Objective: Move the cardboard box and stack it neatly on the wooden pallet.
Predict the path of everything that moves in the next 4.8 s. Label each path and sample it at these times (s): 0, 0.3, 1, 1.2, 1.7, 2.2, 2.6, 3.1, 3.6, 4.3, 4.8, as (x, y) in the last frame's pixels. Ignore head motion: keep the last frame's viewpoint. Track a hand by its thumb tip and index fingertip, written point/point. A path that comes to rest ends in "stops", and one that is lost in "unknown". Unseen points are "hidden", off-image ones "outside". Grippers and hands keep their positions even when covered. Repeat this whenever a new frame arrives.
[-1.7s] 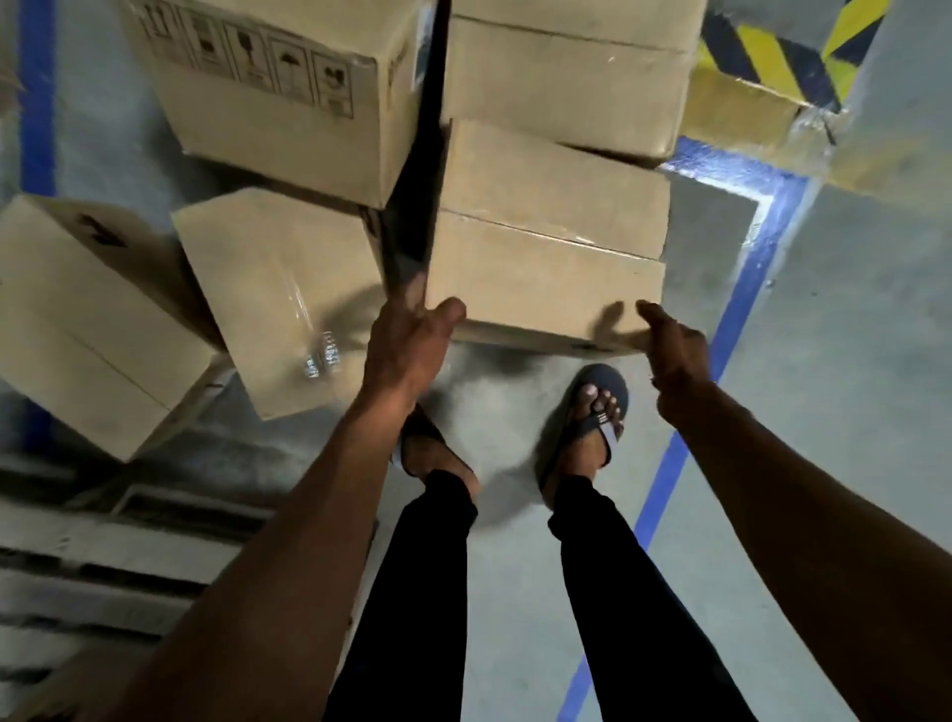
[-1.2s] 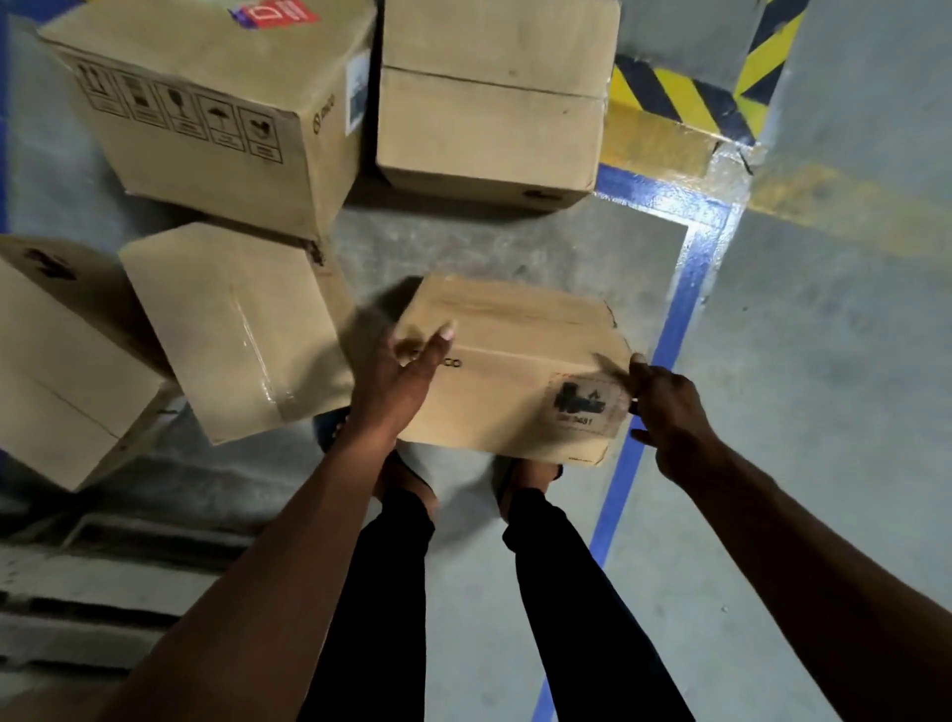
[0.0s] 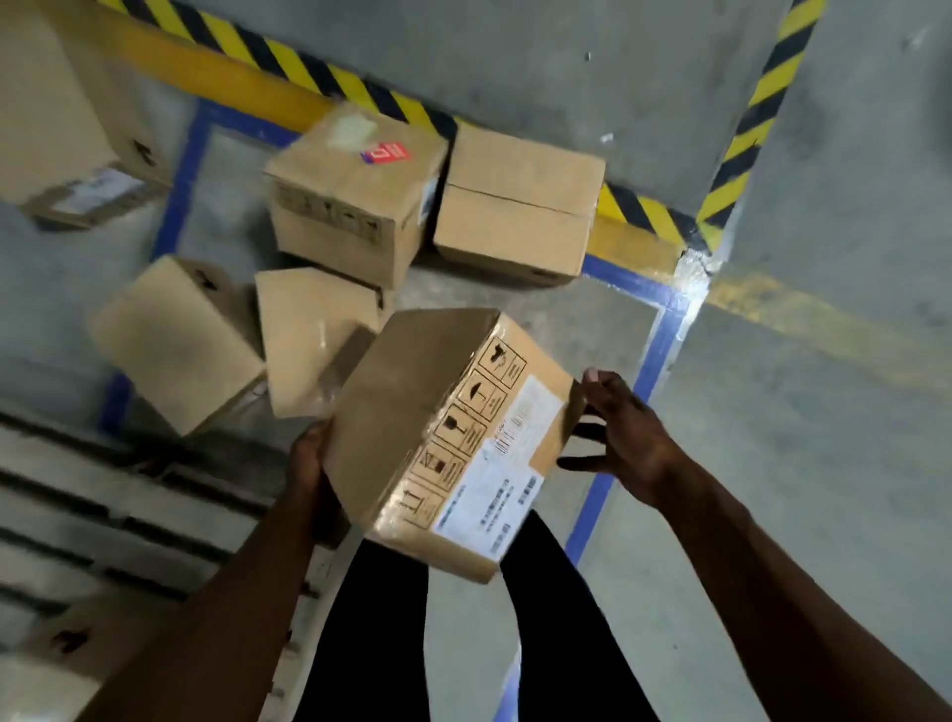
cardboard box with white shipping label: (451, 439) (421, 560) hidden outside hidden hidden hidden outside outside outside outside
left hand: (336, 418)/(357, 425) (127, 511)/(184, 485) outside outside outside outside unknown
right hand: (584, 371)/(575, 392) (731, 406)/(650, 478) unknown

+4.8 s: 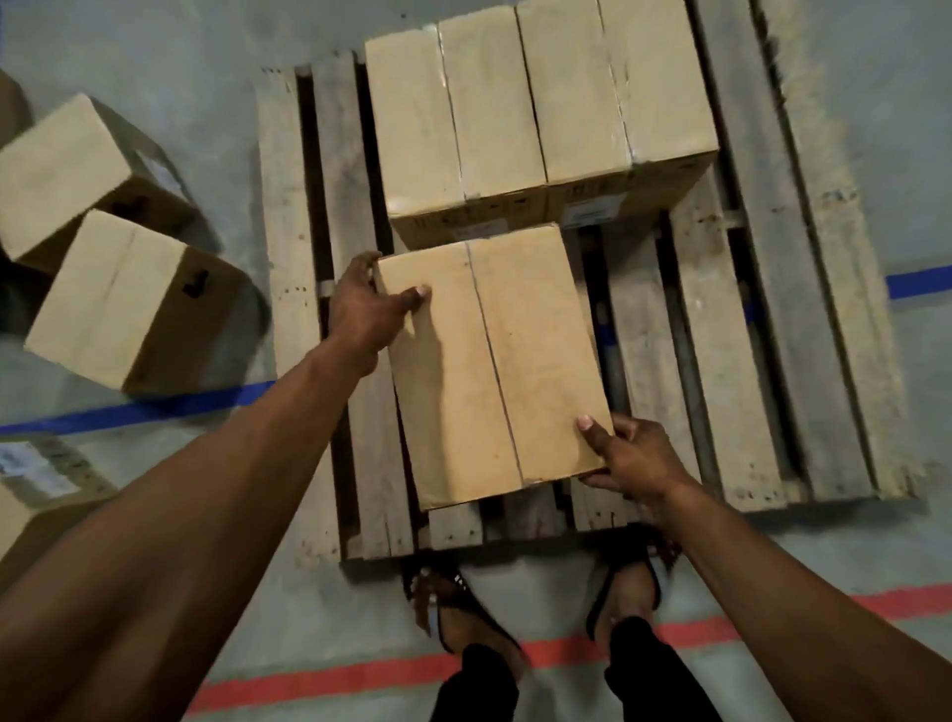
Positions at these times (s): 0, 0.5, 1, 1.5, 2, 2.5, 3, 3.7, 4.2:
cardboard box with white shipping label: (491, 365) (494, 328) (488, 313) (493, 312) (491, 310) (493, 310) (491, 307) (499, 318) (499, 318)
left hand: (425, 285)/(386, 257) (433, 261)/(389, 228) (433, 261)/(409, 234) (438, 257)/(413, 230) (439, 250)/(414, 227) (414, 212)/(419, 218) (424, 216)/(394, 223) outside unknown
right hand: (580, 417)/(579, 422) (567, 372)/(569, 379) (561, 362)/(560, 364) (564, 364)/(563, 367) (557, 353)/(572, 345) (546, 244)/(535, 226) (541, 261)/(549, 228) (762, 687)/(698, 639) unknown

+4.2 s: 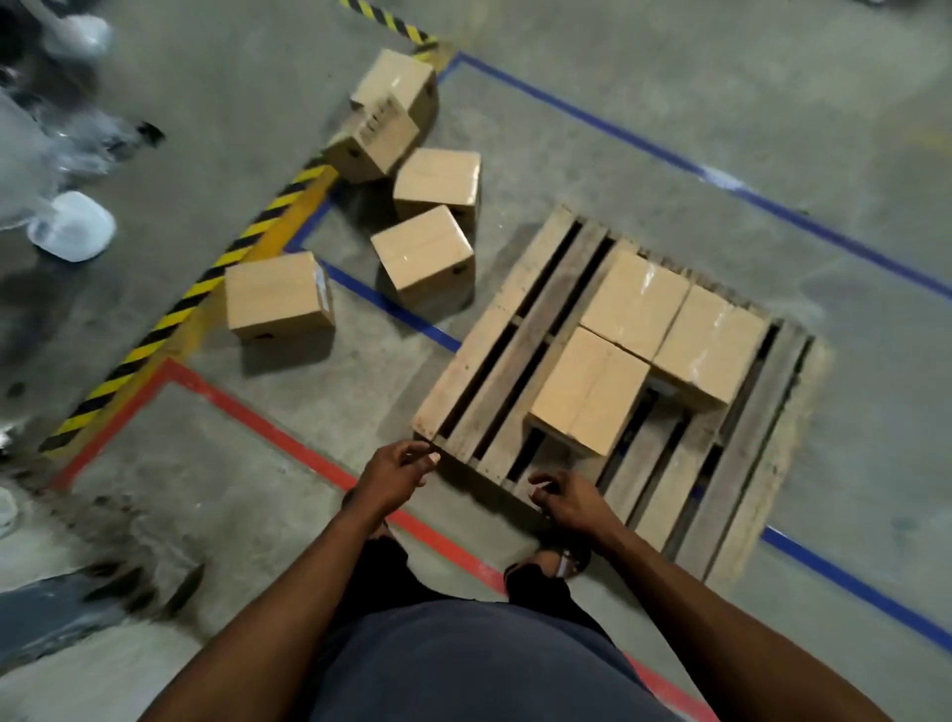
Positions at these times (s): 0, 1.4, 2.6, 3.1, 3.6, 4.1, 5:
cardboard PICO box with white labels: (278, 296) (278, 296) (322, 292) (333, 307) (323, 296) (332, 306) (317, 304)
left hand: (435, 461)/(430, 454) (242, 299)/(245, 303) (249, 272)/(258, 273) (246, 258)/(260, 273) (269, 264)/(265, 265) (248, 287)/(260, 311) (248, 263)/(240, 279)
right hand: (533, 493)/(530, 486) (316, 283)/(309, 279) (324, 250)/(344, 257) (337, 260)/(349, 273) (305, 283)/(310, 303) (284, 250)/(314, 235) (320, 257)/(340, 286)

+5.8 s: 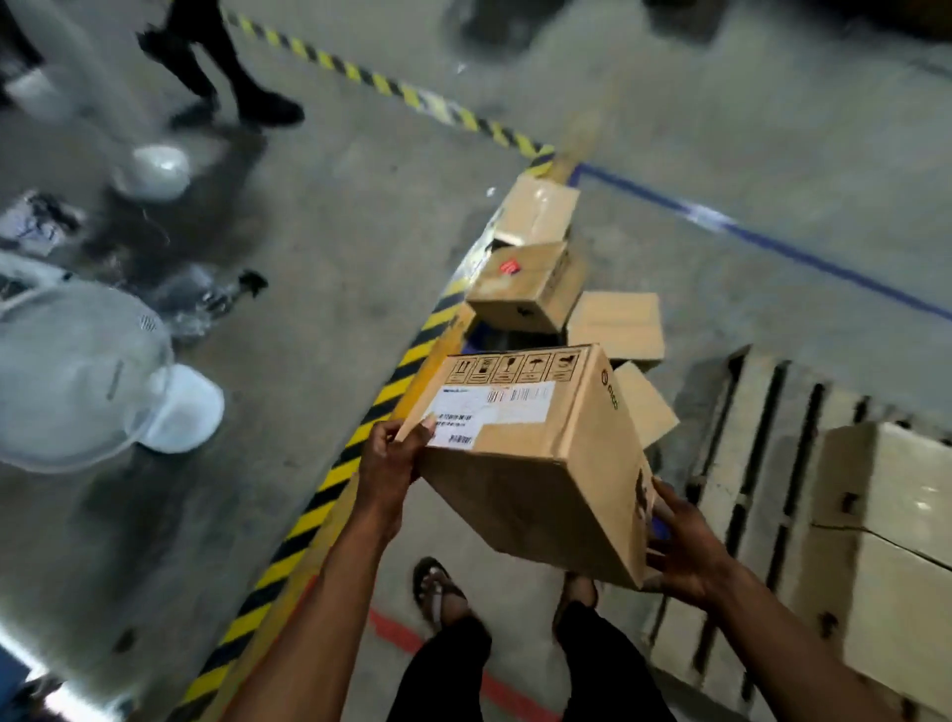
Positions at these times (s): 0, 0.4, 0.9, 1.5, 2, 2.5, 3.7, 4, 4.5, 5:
cardboard PICO box with white labels: (535, 454) (669, 538) outside outside outside outside outside outside outside outside
left hand: (438, 423)/(421, 429) (564, 428)/(559, 413) outside outside outside outside outside outside outside outside
right hand: (648, 477)/(628, 502) (825, 651)/(762, 635) outside outside outside outside outside outside outside outside

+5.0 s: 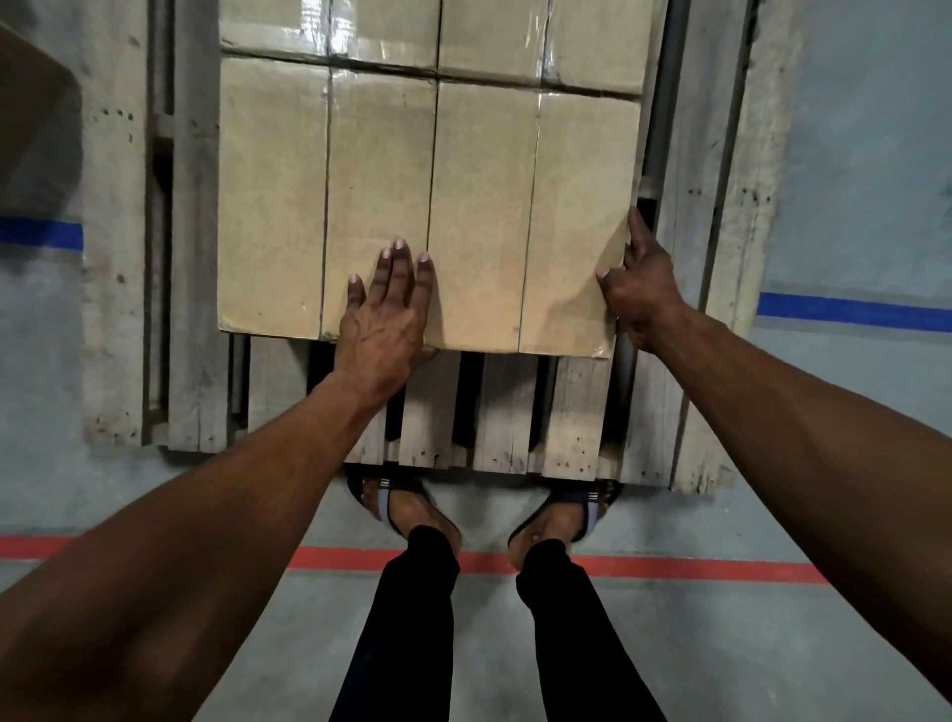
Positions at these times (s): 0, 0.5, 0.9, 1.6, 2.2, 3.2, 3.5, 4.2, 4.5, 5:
cardboard PICO box with barcode sticker: (27, 97) (27, 97) (27, 97) (27, 97) (27, 97) (27, 97) (27, 97) outside outside outside
left hand: (437, 349)/(419, 252) (320, 535)/(315, 424) unknown
right hand: (601, 280)/(630, 217) (585, 540)/(622, 439) unknown

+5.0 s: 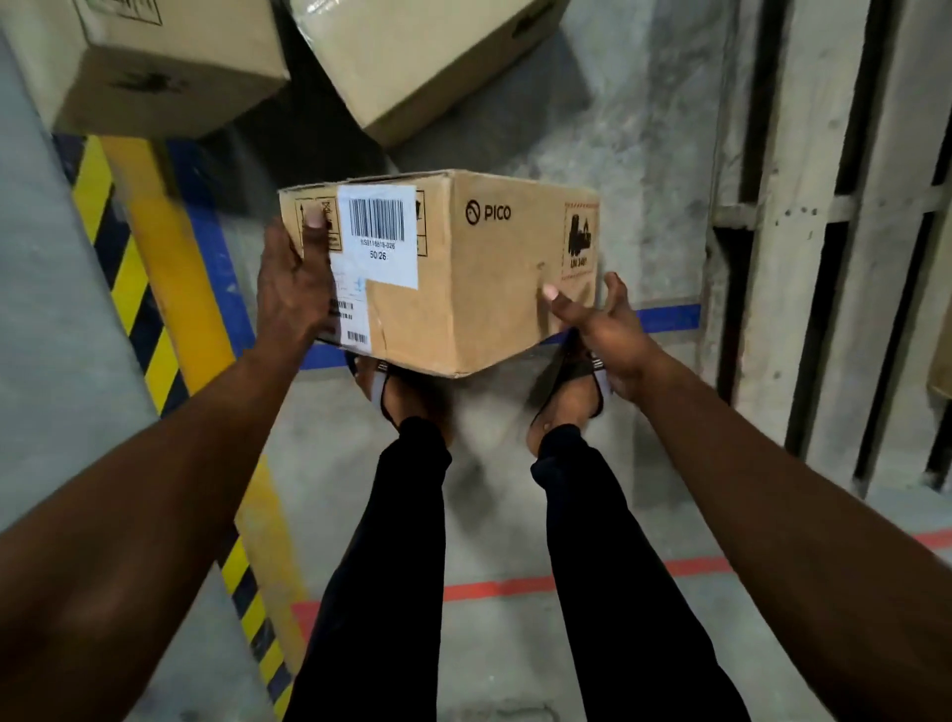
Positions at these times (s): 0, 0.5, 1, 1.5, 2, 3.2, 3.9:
cardboard PICO box with barcode sticker: (442, 271) (487, 296) (583, 216) hidden hidden hidden hidden
left hand: (314, 210)/(313, 222) (354, 220)/(355, 224) unknown
right hand: (538, 290)/(579, 273) (647, 258)/(607, 276) outside unknown

